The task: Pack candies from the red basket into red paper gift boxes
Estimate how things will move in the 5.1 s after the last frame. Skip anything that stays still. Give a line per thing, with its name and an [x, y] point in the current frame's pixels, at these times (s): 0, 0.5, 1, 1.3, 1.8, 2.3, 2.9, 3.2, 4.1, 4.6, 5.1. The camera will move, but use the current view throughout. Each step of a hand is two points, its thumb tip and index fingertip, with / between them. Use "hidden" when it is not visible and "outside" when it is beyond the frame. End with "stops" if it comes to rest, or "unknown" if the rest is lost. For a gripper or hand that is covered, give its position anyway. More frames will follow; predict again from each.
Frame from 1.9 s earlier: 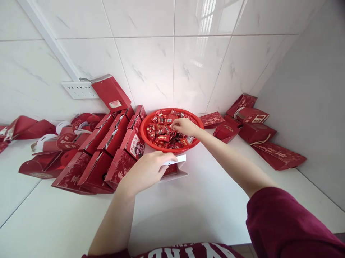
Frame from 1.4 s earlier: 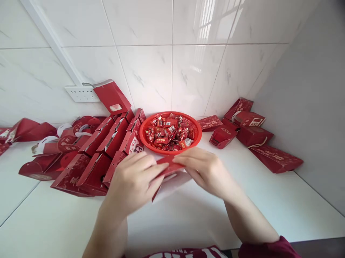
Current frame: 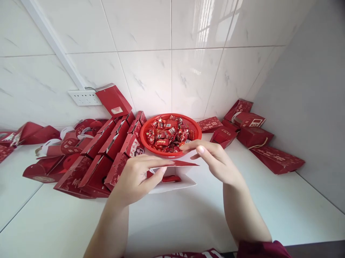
red gift box with window: [171, 176] [173, 168] [171, 165] [171, 165] [173, 165] [174, 165] [173, 167] stops
small red wrapped candy: hidden hidden hidden [172, 129] [187, 138] hidden hidden hidden hidden hidden hidden
left hand: [165, 166]/[175, 162] [167, 161]/[175, 160] [167, 150]/[166, 160] [167, 150]/[168, 158] [169, 150]/[172, 153] [169, 151]/[175, 151] [169, 151]/[169, 159] stops
right hand: [194, 147]/[182, 149] [175, 129]/[170, 132] [167, 134]/[168, 130] [173, 131]/[172, 129] [189, 141]/[190, 136] [186, 156]/[181, 154] [179, 136]/[177, 142] [171, 147]/[171, 152] [171, 142]/[160, 137] [170, 137]/[162, 134] [168, 138]/[160, 138]

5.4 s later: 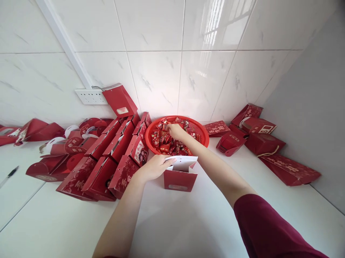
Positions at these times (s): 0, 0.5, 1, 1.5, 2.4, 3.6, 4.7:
red and gold wrapped candy: hidden hidden [170, 129] [179, 146] [185, 151] stops
left hand: [177, 159]/[177, 167] [176, 159]/[178, 165] [176, 159]/[176, 168] [174, 150]/[173, 150] [170, 153]/[177, 156] [170, 154]/[177, 157] [172, 155]/[173, 152]
right hand: [167, 131]/[165, 132] [162, 139]/[162, 136] [169, 130]/[170, 129] [185, 143]/[187, 142] [197, 152]/[195, 156] [197, 153]/[195, 157] [195, 150]/[197, 146]

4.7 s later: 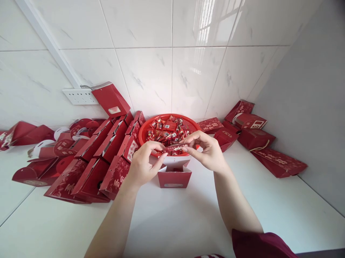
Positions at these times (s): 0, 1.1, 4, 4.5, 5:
red gift box with window: [175, 175] [176, 179] [149, 189] [154, 165] [90, 103]
red and gold wrapped candy: [174, 148] [178, 177] hidden hidden hidden
left hand: [163, 155]/[163, 152] [173, 183]/[181, 169] [135, 180]/[135, 180] [131, 154]/[128, 151] [76, 82]/[69, 85]
right hand: [184, 149]/[186, 144] [190, 157]/[184, 157] [192, 169]/[184, 162] [192, 176]/[182, 164] [195, 165]/[189, 161]

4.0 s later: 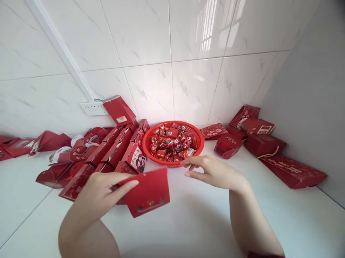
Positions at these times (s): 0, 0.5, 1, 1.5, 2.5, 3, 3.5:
red gift box with window: [147, 192] [152, 169] [101, 115] [119, 114] [199, 123] [202, 120] [198, 121]
red gift box with window: [119, 112] [119, 112] [119, 112] [119, 111] [120, 111] [122, 109] [125, 107]
left hand: [134, 183]/[135, 183] [131, 160]/[129, 157] [90, 98]/[85, 100] [109, 100]/[105, 101] [125, 101]/[121, 107] unknown
right hand: [187, 175]/[182, 168] [189, 182]/[181, 170] [193, 172]/[188, 167] [191, 167]/[188, 163] [193, 143]/[201, 125] [196, 139]/[204, 123] [194, 141]/[202, 123]

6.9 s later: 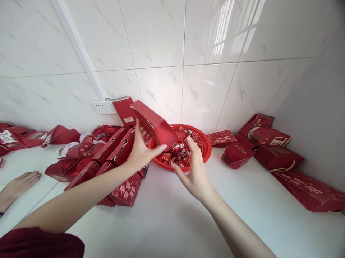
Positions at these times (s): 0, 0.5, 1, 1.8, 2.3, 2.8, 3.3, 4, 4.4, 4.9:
red gift box with window: [154, 125] [134, 118] [122, 114] [125, 114] stops
small rounded red gift box with cord handles: [237, 156] [237, 156] [237, 156] [237, 156] [237, 156] [205, 226] [176, 220] [184, 226] [195, 237] [195, 230]
right hand: [176, 164]/[188, 138] [190, 154]/[199, 133] [194, 153]/[201, 133] [262, 161]/[262, 157] [243, 161]/[251, 151] [207, 183]/[199, 179] [185, 184]/[179, 186] [190, 208]/[178, 196] [180, 198]/[190, 200] [183, 186]/[181, 189]

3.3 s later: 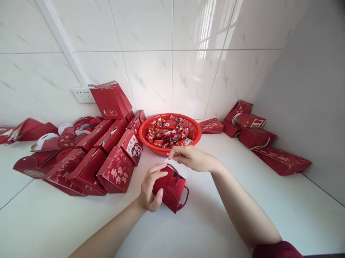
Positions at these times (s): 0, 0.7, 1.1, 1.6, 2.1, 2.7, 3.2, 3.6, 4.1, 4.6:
small rounded red gift box with cord handles: [170, 188] [177, 195] [189, 201] [188, 195] [186, 176] [185, 173] [183, 173] [183, 172] [179, 167] [178, 168]
left hand: [163, 189]/[167, 174] [160, 186]/[162, 187] [161, 193]/[165, 183] [182, 206]/[178, 190] [176, 196]/[181, 184] [170, 182]/[176, 186] [171, 180]/[178, 186] [177, 183]/[178, 184] [176, 181]/[173, 182] [177, 182]/[174, 182]
right hand: [178, 158]/[171, 161] [183, 180]/[171, 171] [173, 173]/[183, 175] [175, 161]/[173, 165] [183, 169]/[181, 175] [204, 166]/[205, 175] [199, 179]/[190, 178] [193, 187]/[191, 179] [201, 160]/[199, 157] [190, 178]/[187, 169]

